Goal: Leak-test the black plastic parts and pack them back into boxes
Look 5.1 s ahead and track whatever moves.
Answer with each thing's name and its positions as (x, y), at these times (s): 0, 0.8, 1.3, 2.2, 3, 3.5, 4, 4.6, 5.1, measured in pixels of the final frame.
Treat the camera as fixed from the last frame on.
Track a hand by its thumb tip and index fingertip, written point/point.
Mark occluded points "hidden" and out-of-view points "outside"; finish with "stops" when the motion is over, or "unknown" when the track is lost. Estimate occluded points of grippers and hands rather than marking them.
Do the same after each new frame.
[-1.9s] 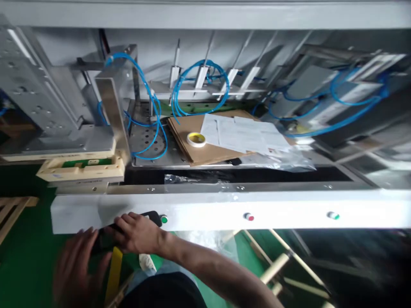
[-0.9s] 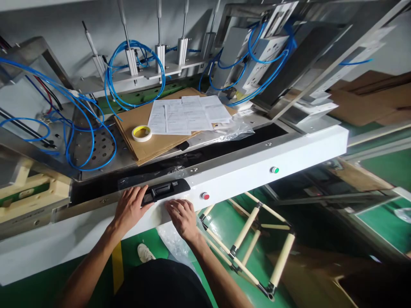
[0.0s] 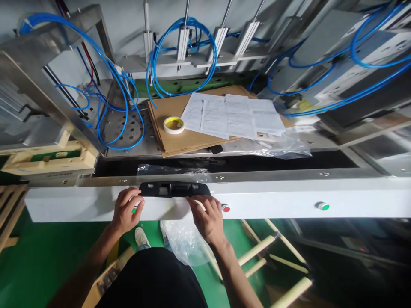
black plastic switch panel: (175, 189) (174, 185) (177, 188) (168, 185) (180, 245) outside hidden hidden hidden
clear plastic bag: (172, 175) (175, 176) (180, 186) (174, 184) (178, 238) outside hidden hidden hidden
left hand: (141, 199)/(143, 200) (167, 200)/(168, 182) (164, 196)/(165, 181) (166, 196)/(167, 180) (171, 228)/(167, 223) unknown
right hand: (192, 202)/(186, 195) (196, 187)/(188, 180) (233, 186)/(229, 176) (169, 181)/(172, 180) (202, 248)/(192, 225) unknown

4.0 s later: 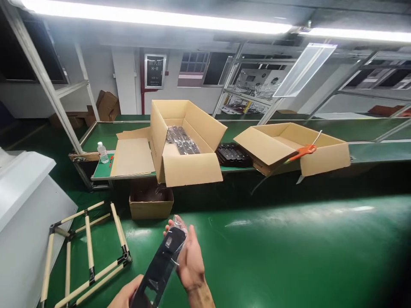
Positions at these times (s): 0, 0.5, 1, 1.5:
black plastic switch panel: (160, 268) (198, 165) (183, 149) (183, 156)
clear plastic bag: (162, 262) (198, 164) (182, 148) (183, 155)
left hand: (154, 307)/(158, 283) (177, 213)/(176, 199) (148, 214)/(148, 210) (155, 208)/(152, 208)
right hand: (190, 219)/(175, 216) (190, 162)/(198, 162) (179, 149)/(184, 146) (178, 154)/(183, 149)

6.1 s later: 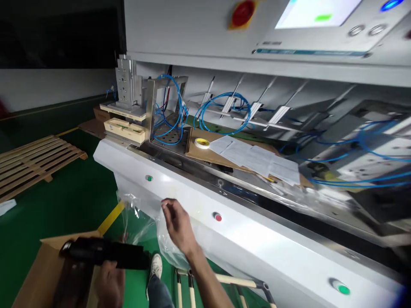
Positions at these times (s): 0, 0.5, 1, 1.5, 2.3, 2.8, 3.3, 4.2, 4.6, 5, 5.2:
black plastic switch panel: hidden hidden (161, 163) (157, 156) (154, 155) (157, 156) (158, 157) (159, 154) (159, 153) (154, 153) (152, 152)
clear plastic bag: (143, 222) (182, 177) (184, 165) (182, 171) (188, 184) (185, 174) (188, 179) stops
right hand: (163, 205)/(160, 204) (179, 161)/(176, 158) (191, 158)/(194, 156) (185, 178)/(191, 171) (205, 179)/(203, 190) (186, 179)/(188, 179) (202, 173)/(200, 177) (169, 178)/(180, 166) (169, 181)/(183, 168) (174, 176)/(182, 168) (176, 176)/(182, 169)

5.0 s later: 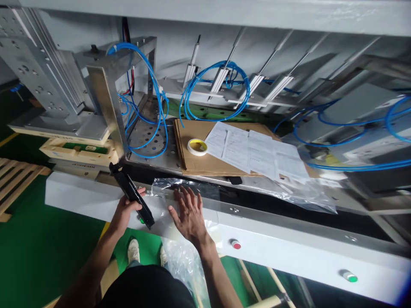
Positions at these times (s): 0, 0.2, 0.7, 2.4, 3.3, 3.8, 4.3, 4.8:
black plastic switch panel: (132, 194) (129, 196) (106, 184) (84, 141) (80, 143) (78, 148) stops
left hand: (138, 202)/(144, 189) (136, 205)/(140, 200) (113, 201)/(106, 197) (72, 141)/(73, 135) (65, 148)/(64, 141) (138, 240)/(141, 226) (144, 239)/(139, 224) (151, 229)/(144, 216)
right hand: (168, 206)/(175, 189) (170, 204)/(175, 190) (177, 200)/(180, 190) unknown

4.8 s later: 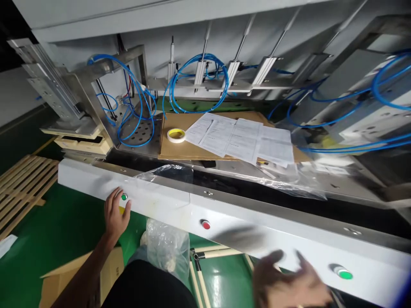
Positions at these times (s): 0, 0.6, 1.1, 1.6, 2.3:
left hand: (129, 199)/(125, 189) (140, 163)/(140, 168) (144, 160)/(145, 158) (136, 178)/(131, 180) (137, 175)/(133, 182)
right hand: (270, 246)/(286, 244) (149, 199)/(157, 180) (148, 199)/(159, 179) (150, 197)/(163, 178) (138, 172)/(142, 165)

